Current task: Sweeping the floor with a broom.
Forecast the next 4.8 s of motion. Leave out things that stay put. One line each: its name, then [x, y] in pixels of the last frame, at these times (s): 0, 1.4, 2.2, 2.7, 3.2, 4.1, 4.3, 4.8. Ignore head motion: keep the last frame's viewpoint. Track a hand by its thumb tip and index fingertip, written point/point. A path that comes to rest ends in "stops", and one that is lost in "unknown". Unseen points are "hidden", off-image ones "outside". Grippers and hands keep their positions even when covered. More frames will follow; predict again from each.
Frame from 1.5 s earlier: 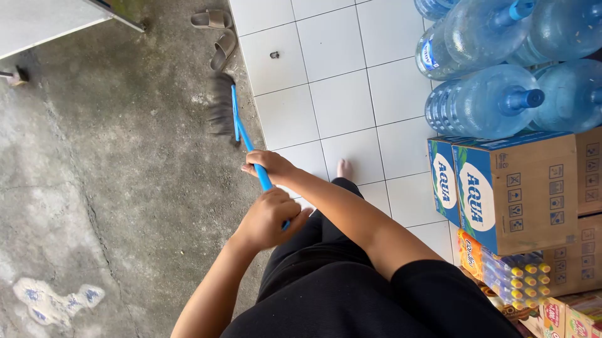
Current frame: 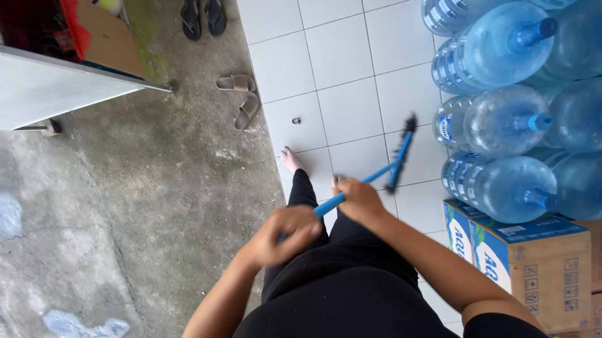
blue broom with black bristles: [370, 179] [265, 61] [398, 28] outside outside outside outside outside
left hand: [316, 230]/[296, 240] [247, 102]/[226, 112] [364, 2]/[342, 9] outside outside outside outside outside
right hand: [333, 190]/[343, 196] [244, 86]/[252, 95] [359, 50]/[359, 57] outside/[369, 3] outside outside outside [281, 26]/[292, 25]

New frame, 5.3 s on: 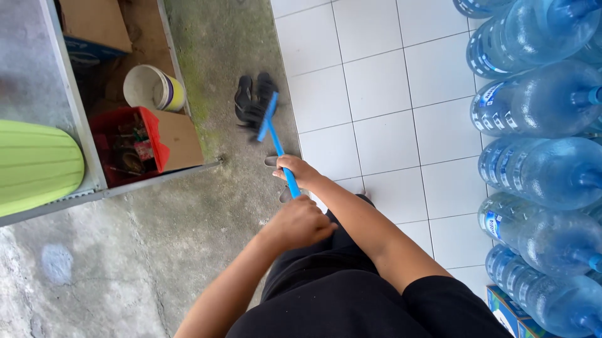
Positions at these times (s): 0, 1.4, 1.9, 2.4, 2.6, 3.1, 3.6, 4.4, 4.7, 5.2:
blue broom with black bristles: [278, 148] outside outside outside outside outside outside outside outside outside
left hand: [333, 230]/[313, 233] outside outside outside outside outside outside outside outside outside
right hand: [273, 174]/[282, 172] [353, 28]/[367, 31] [338, 19]/[344, 22] outside outside outside outside outside outside outside

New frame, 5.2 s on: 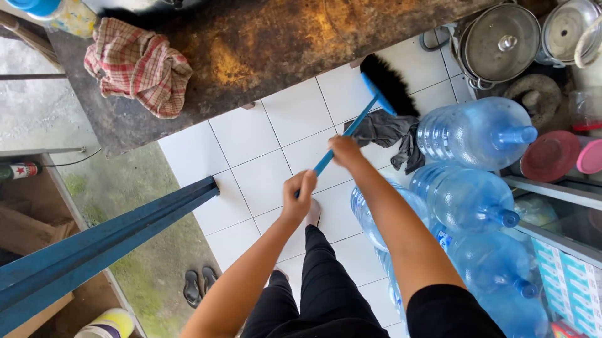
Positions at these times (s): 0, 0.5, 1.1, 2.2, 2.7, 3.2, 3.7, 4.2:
blue broom with black bristles: [350, 131] [313, 144] [239, 220] [201, 269] [214, 307] [205, 300] outside [277, 307]
left hand: [310, 173]/[309, 189] [265, 206]/[264, 218] outside outside outside outside outside outside
right hand: [330, 150]/[332, 150] [299, 164]/[301, 163] [255, 243]/[255, 241] [228, 279]/[227, 276] [229, 317]/[230, 313] [209, 315]/[209, 314] outside [277, 303]/[283, 300]

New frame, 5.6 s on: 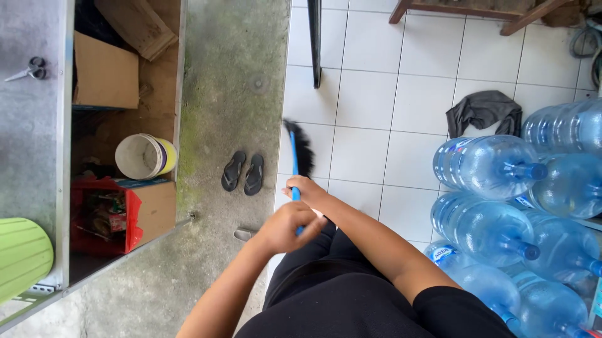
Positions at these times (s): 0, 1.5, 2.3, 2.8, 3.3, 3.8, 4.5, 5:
blue broom with black bristles: [295, 171] outside outside outside [388, 4] outside outside outside
left hand: [324, 225]/[310, 230] [404, 1]/outside [385, 55]/[378, 18] [385, 31]/[375, 0] [400, 31]/outside outside outside outside
right hand: [283, 191]/[293, 192] outside [364, 13]/[365, 19] outside [400, 38]/[396, 34] [373, 16]/[371, 21] outside [374, 9]/outside

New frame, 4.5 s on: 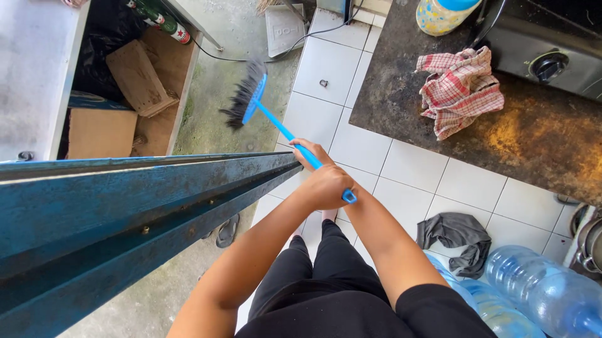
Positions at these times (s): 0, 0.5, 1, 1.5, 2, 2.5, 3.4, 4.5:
blue broom with black bristles: [285, 132] [338, 163] [335, 142] [335, 223] [340, 246] [347, 303] outside outside
left hand: [348, 197]/[351, 194] [339, 222]/[324, 228] [358, 245]/[340, 241] [343, 324]/[322, 315] [327, 321]/[313, 319] outside outside outside
right hand: [294, 153]/[291, 144] [328, 187]/[326, 174] [322, 163]/[317, 158] [316, 243]/[316, 241] [325, 249]/[324, 250] [329, 302]/[327, 291] outside outside

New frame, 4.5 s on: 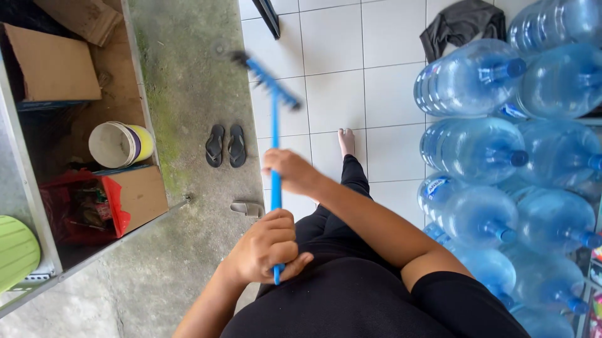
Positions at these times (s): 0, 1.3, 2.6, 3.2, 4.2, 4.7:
blue broom with black bristles: [276, 141] [305, 205] [340, 327] [265, 311] outside outside
left hand: [313, 257]/[278, 259] [313, 260]/[305, 270] outside outside outside outside
right hand: [263, 174]/[271, 173] [281, 211]/[288, 210] [318, 312]/[327, 310] [258, 305]/[265, 302] [267, 331]/[272, 328] outside

